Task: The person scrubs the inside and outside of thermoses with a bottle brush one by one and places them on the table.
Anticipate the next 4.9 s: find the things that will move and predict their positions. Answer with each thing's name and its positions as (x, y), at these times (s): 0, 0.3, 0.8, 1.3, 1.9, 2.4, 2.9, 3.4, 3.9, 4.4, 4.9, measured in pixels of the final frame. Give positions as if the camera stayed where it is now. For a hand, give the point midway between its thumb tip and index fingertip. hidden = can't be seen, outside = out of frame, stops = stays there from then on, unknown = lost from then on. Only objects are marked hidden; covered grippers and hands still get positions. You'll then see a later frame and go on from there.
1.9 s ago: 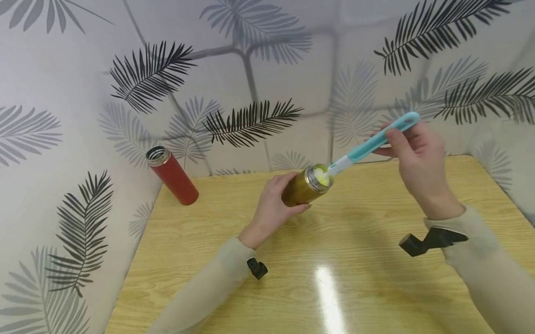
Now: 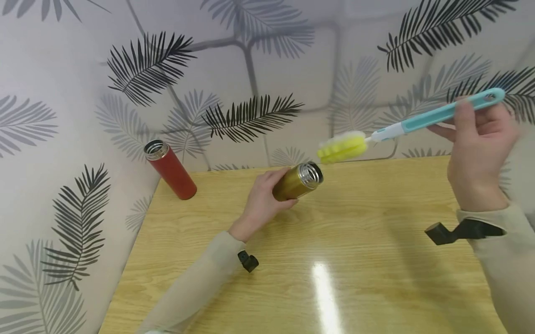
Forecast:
bottle brush with teal handle and yellow sponge: (406, 126) (391, 131) (385, 138) (393, 149) (394, 134) (395, 138) (395, 149) (397, 147) (407, 146) (400, 142) (380, 143)
left hand: (293, 183) (293, 185) (293, 182) (287, 178) (297, 185) (295, 185) (292, 182) (290, 181) (287, 175) stops
right hand: (440, 107) (422, 118) (420, 123) (422, 128) (426, 122) (430, 124) (427, 127) (426, 128) (444, 120) (443, 129) (424, 140)

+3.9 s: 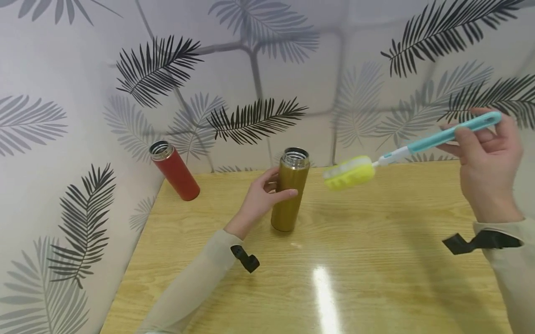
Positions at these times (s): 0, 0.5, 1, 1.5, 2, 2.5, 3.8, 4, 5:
gold thermos: (290, 188) (295, 190) (297, 192) (295, 192) (298, 191) (302, 190) (304, 190) stops
bottle brush with teal handle and yellow sponge: (410, 149) (403, 145) (383, 146) (369, 161) (364, 169) (361, 172) (363, 168) (364, 160) (362, 174)
left hand: (290, 177) (290, 175) (290, 175) (287, 173) (292, 176) (293, 176) (297, 176) stops
right hand: (446, 125) (446, 133) (427, 144) (402, 165) (392, 181) (382, 185) (387, 178) (387, 173) (384, 182)

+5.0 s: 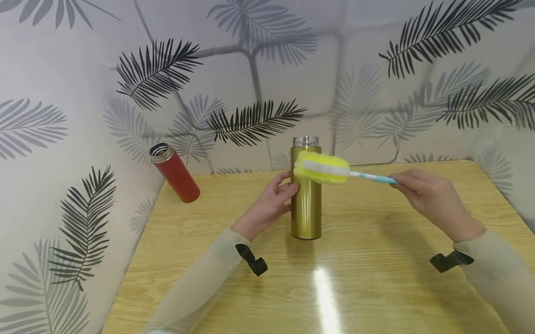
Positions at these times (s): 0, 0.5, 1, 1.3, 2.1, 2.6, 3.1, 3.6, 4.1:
gold thermos: (306, 189) (296, 177) (299, 178) (303, 186) (297, 180) (292, 172) (296, 175) (300, 187) (300, 187)
bottle brush with teal handle and yellow sponge: (361, 175) (356, 198) (360, 192) (363, 173) (357, 186) (354, 204) (357, 192) (361, 172) (358, 176)
left hand: (297, 179) (288, 170) (288, 170) (295, 174) (289, 173) (283, 167) (285, 170) (297, 179) (296, 178)
right hand: (383, 183) (378, 196) (382, 191) (385, 179) (377, 189) (376, 201) (378, 193) (383, 178) (378, 183)

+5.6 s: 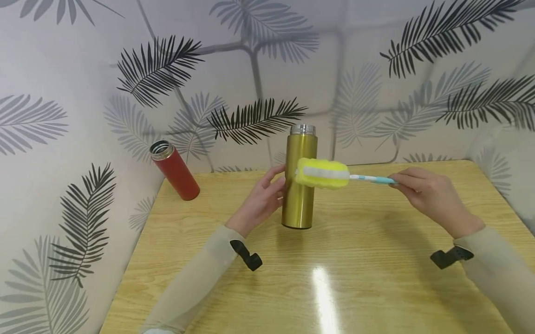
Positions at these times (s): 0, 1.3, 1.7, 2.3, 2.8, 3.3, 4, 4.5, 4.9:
gold thermos: (299, 177) (295, 166) (292, 162) (301, 175) (302, 180) (300, 173) (294, 164) (299, 169) (300, 180)
bottle brush with teal handle and yellow sponge: (362, 177) (358, 191) (360, 195) (364, 180) (365, 164) (360, 176) (360, 201) (362, 186) (362, 171)
left hand: (289, 172) (285, 168) (283, 165) (292, 178) (296, 180) (293, 176) (285, 167) (290, 174) (299, 181)
right hand: (383, 183) (378, 191) (380, 193) (384, 185) (388, 173) (382, 182) (380, 197) (384, 187) (385, 178)

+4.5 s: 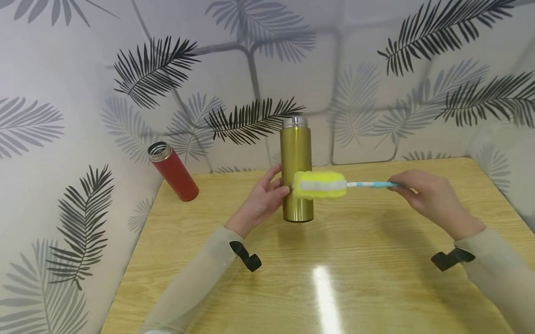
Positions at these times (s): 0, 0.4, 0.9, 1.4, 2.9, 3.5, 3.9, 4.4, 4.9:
gold thermos: (297, 169) (298, 180) (298, 177) (289, 163) (302, 177) (292, 163) (295, 169) (296, 180) (294, 177)
bottle brush with teal handle and yellow sponge: (360, 185) (360, 170) (359, 167) (356, 194) (367, 161) (360, 194) (362, 193) (363, 177) (362, 170)
left hand: (288, 174) (297, 180) (292, 180) (284, 169) (293, 179) (283, 168) (289, 172) (293, 180) (290, 178)
right hand: (383, 186) (384, 176) (382, 175) (377, 192) (387, 171) (380, 192) (384, 189) (386, 178) (384, 176)

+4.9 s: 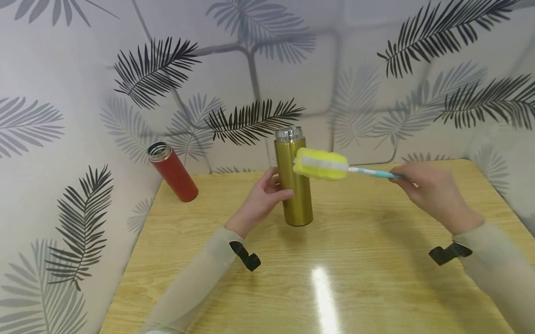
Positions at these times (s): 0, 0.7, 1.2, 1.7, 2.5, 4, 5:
gold thermos: (294, 178) (294, 173) (295, 182) (294, 176) (289, 164) (284, 167) (268, 165)
bottle brush with teal handle and yellow sponge: (362, 171) (362, 186) (362, 171) (360, 172) (360, 199) (356, 195) (349, 200)
left hand: (290, 179) (285, 174) (293, 178) (286, 175) (283, 166) (279, 168) (271, 169)
right hand: (383, 177) (384, 186) (385, 175) (381, 179) (379, 194) (378, 196) (367, 200)

